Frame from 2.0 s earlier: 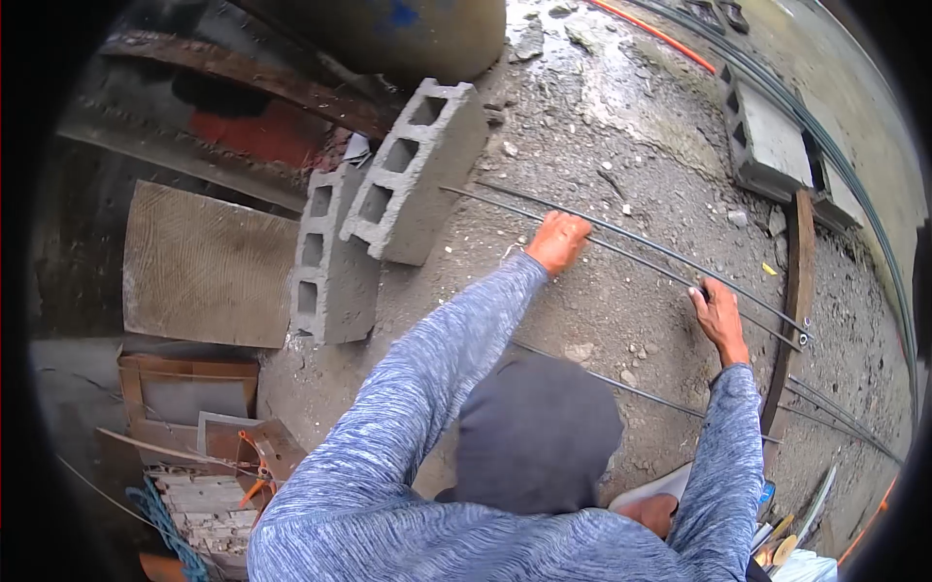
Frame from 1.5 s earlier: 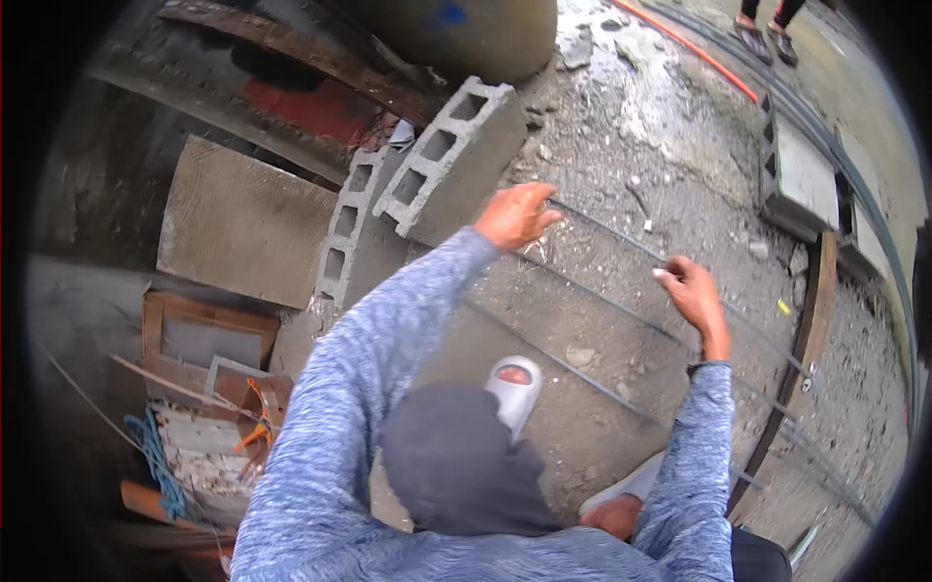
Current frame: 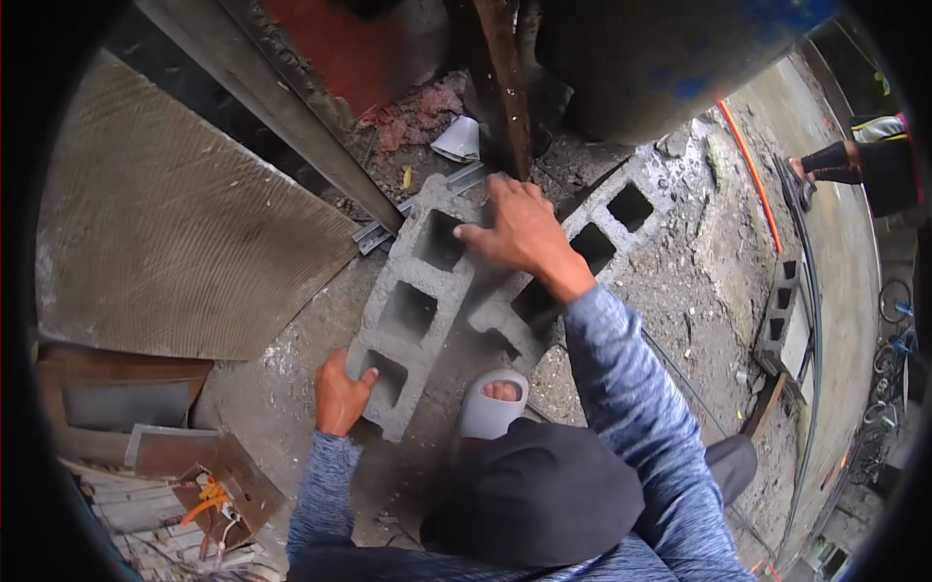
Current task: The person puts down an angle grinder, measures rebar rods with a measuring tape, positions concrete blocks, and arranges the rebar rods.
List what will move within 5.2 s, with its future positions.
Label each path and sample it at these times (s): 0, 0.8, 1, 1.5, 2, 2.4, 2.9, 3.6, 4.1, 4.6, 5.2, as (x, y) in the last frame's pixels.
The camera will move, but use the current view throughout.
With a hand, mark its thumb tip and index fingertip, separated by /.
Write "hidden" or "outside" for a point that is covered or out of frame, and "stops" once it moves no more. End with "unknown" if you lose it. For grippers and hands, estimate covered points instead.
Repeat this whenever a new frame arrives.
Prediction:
steel rebar rod: (679, 374) (679, 374) (679, 374) (679, 374) (679, 374) (679, 374) (679, 374) (679, 374) (679, 374) (679, 374) (684, 398)
gray hollow concrete block: (582, 255) (582, 255) (580, 256) (553, 241) (526, 220) (520, 218) (516, 214) (552, 246) (513, 223) (571, 261) (567, 258)
gray hollow concrete block: (415, 306) (352, 399) stops
left hand: (372, 374)/(353, 355) (351, 348)/(326, 293) (526, 294)/(516, 248) (511, 249)/(508, 226) (488, 229)/(493, 208) (478, 237)/(478, 216) (483, 229)/(486, 213) (528, 268)/(532, 252) (489, 250)/(486, 231) (608, 270)/(620, 227) (680, 392)/(677, 382)
right hand: (467, 232)/(493, 181) (639, 241)/(659, 239) (607, 255)/(621, 273) (565, 244)/(571, 254) (542, 222)/(572, 232) (540, 222)/(568, 229) (539, 222)/(573, 230) (583, 260)/(604, 265) (691, 400)/(693, 377) (730, 448)/(740, 437) (723, 445)/(725, 444)

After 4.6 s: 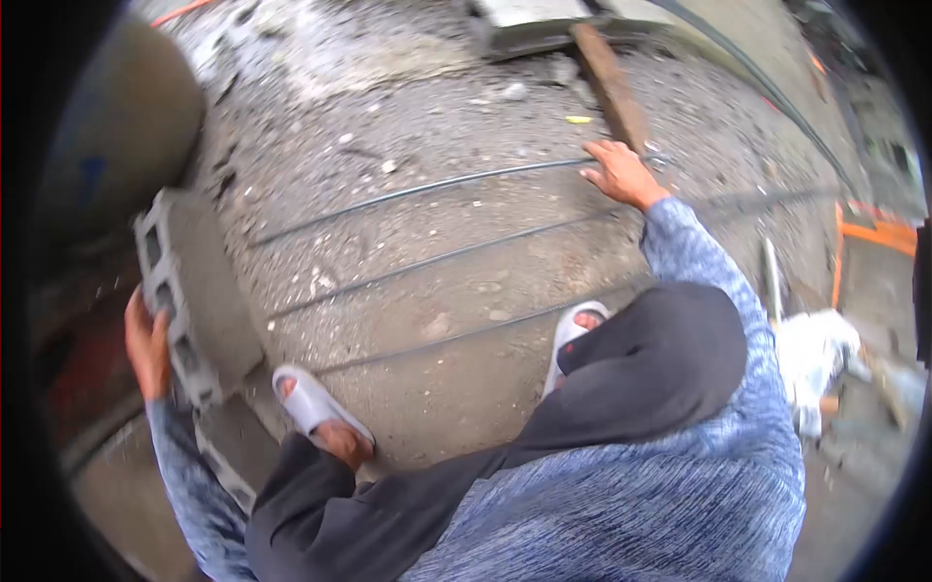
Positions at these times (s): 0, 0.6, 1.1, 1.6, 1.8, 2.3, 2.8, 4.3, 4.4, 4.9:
steel rebar rod: (444, 183) (448, 197) (475, 187) (485, 179) (485, 167) (471, 176) (378, 218) (119, 359) (119, 359) (400, 204)
gray hollow concrete block: (194, 295) (193, 295) (193, 295) (193, 295) (193, 295) (193, 295) (187, 292) (186, 302) (188, 299) (175, 301)
left hand: (161, 312)/(144, 286) (390, 220)/(378, 217) (364, 230)/(355, 227) (362, 227)/(352, 226) (361, 216)/(349, 217) (361, 225)/(347, 223) (176, 351)/(158, 349) (174, 357)/(165, 347) (177, 355)/(167, 345) (328, 268)/(321, 233)
right hand: (585, 172)/(587, 147) (567, 181)/(574, 174) (545, 181)/(551, 176) (545, 176)/(544, 167) (542, 164)/(540, 154) (509, 174)/(513, 167) (424, 206)/(438, 194) (147, 314)/(174, 296) (159, 299)/(182, 260) (538, 191)/(538, 159)

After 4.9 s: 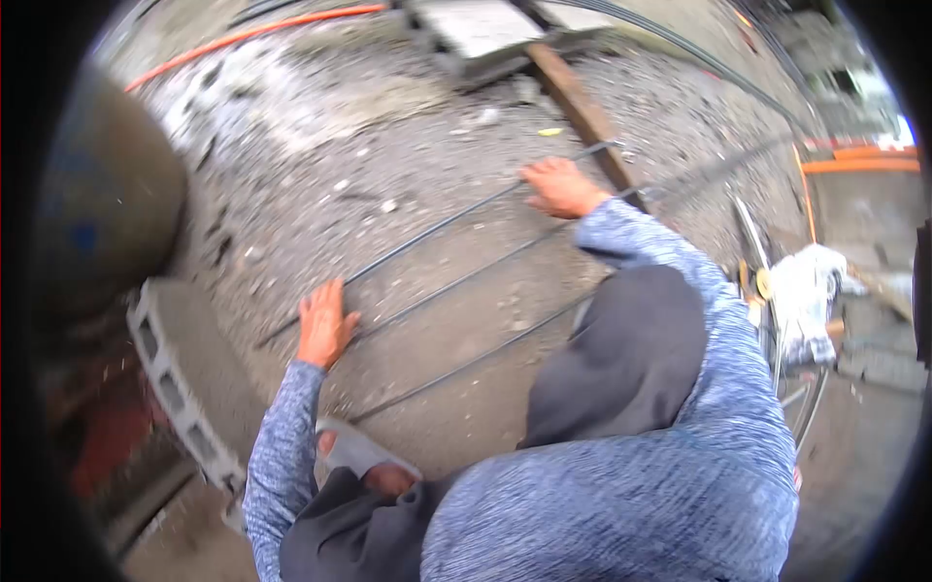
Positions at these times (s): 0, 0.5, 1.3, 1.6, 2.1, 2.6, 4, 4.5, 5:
steel rebar rod: (437, 226) (485, 198) (514, 175) (523, 174) (534, 178) (535, 180) (396, 236) (501, 184) (466, 209)
gray hollow concrete block: (192, 378) (192, 378) (197, 370) (201, 369) (199, 369) (199, 371) (200, 361) stops
left hand: (350, 313)/(338, 279) (296, 314)/(296, 304) (192, 385)/(168, 388) (194, 372)/(172, 379) (196, 374)/(173, 374) (196, 375)/(177, 368) (204, 353)/(182, 371) (195, 364)/(166, 360) (233, 358)/(226, 338)
right hand: (533, 202)/(525, 173) (506, 193)/(506, 189) (484, 203)/(493, 190) (484, 206)/(494, 193) (500, 206)/(510, 194) (501, 207)/(511, 196) (498, 194)/(514, 186) (502, 199)/(510, 188) (504, 200)/(509, 192)

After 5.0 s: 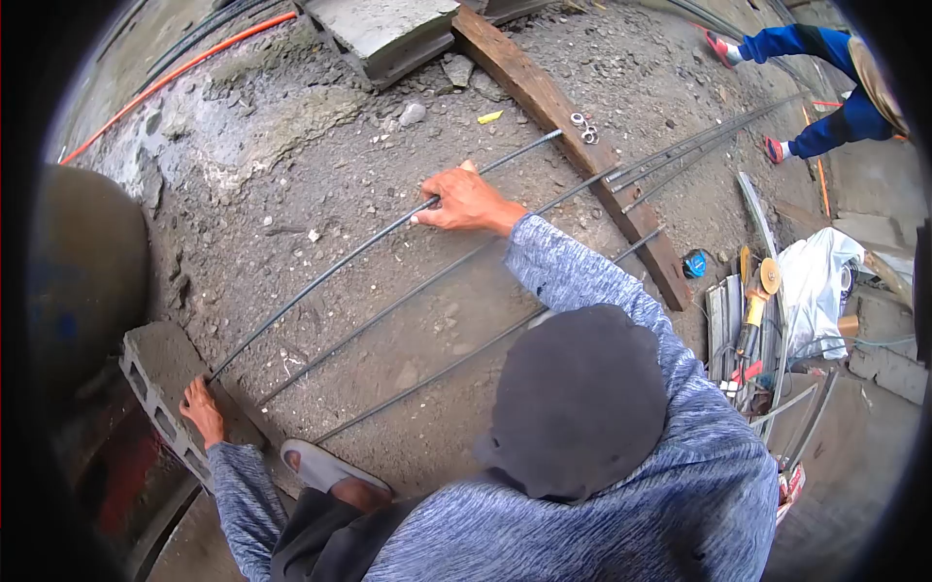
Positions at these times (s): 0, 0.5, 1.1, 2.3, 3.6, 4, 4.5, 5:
steel rebar rod: (373, 240) (374, 241) (374, 253) (388, 309) (359, 320) (357, 336) (411, 326) (437, 281)
gray hollow concrete block: (182, 400) (182, 400) (182, 400) (182, 400) (183, 413) (184, 423) (198, 418) (201, 424)
left hand: (208, 393)/(199, 375) (209, 390)/(202, 381) (209, 408)/(204, 399) (237, 430)/(237, 429) (229, 451)/(205, 455) (231, 458)/(215, 466) (242, 466)/(212, 468) (285, 427)/(262, 406)
right hand: (419, 220)/(431, 205) (418, 221)/(433, 202) (422, 226)/(439, 208) (446, 271)/(469, 248) (441, 270)/(471, 248) (448, 290)/(486, 268) (463, 302)/(488, 270) (458, 292)/(477, 268)

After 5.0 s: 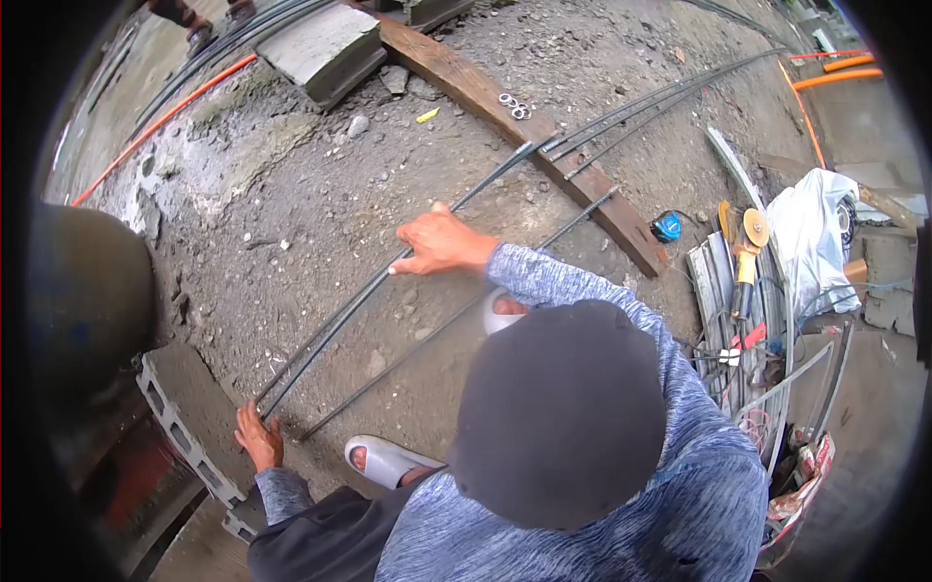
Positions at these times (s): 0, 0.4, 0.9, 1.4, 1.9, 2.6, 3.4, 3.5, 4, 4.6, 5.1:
steel rebar rod: (390, 271) (382, 276) (380, 282) (386, 292) (393, 293) (393, 293) (355, 337) (369, 318) (367, 322) (366, 326) (374, 320)
gray hollow concrete block: (197, 419) (197, 419) (202, 413) (200, 415) (204, 416) (205, 417) (207, 441) (204, 423) (203, 429) (192, 434) (195, 433)
left hand: (272, 422)/(250, 402) (272, 414)/(264, 407) (202, 434)/(188, 465) (220, 441)/(216, 465) (224, 447)/(215, 464) (227, 452)/(214, 466) (236, 465)/(218, 478) (236, 466)/(216, 471) (236, 471)/(227, 478) (250, 481)/(224, 482) (230, 470)/(235, 479)
right hand: (397, 273)/(418, 251) (400, 273)/(416, 251) (399, 278)/(417, 251) (405, 283)/(426, 260) (415, 281)/(433, 255) (413, 284)/(434, 258) (406, 288)/(430, 259) (409, 286)/(435, 259) (416, 290)/(426, 254) (414, 289)/(444, 264) (424, 281)/(447, 264)

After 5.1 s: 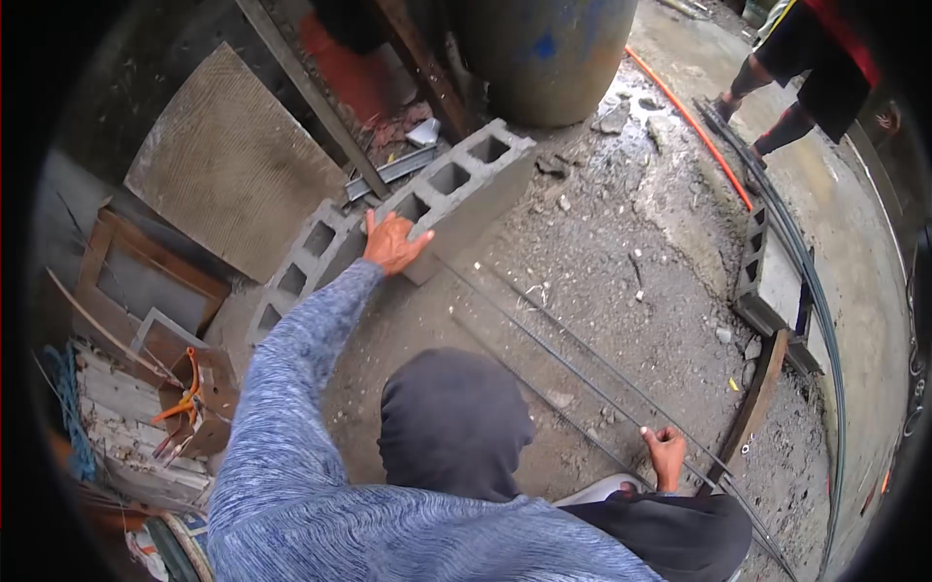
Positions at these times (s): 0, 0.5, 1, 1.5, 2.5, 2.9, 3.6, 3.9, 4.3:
steel rebar rod: (600, 393) (599, 391) (625, 411) (629, 409) (633, 391) (599, 371) (594, 368) stops
gray hollow concrete block: (459, 194) (455, 198) (454, 201) (471, 212) (471, 212) (459, 198) (454, 200) (454, 200) (442, 202)
left hand: (428, 240)/(407, 238) (443, 243)/(418, 250) (424, 245)/(401, 224) (484, 302)/(489, 288) (495, 304)/(499, 280) (433, 244)/(412, 222) (448, 240)/(423, 227) (446, 238)/(421, 226) (437, 239)/(412, 231)
right hand: (645, 432)/(658, 445) (655, 439)/(669, 453) (648, 435)/(659, 443) (653, 433)/(663, 440) (660, 417)/(671, 422) (657, 411)/(669, 421) (658, 406)/(669, 421) (656, 400)/(671, 416) (650, 400)/(669, 417)

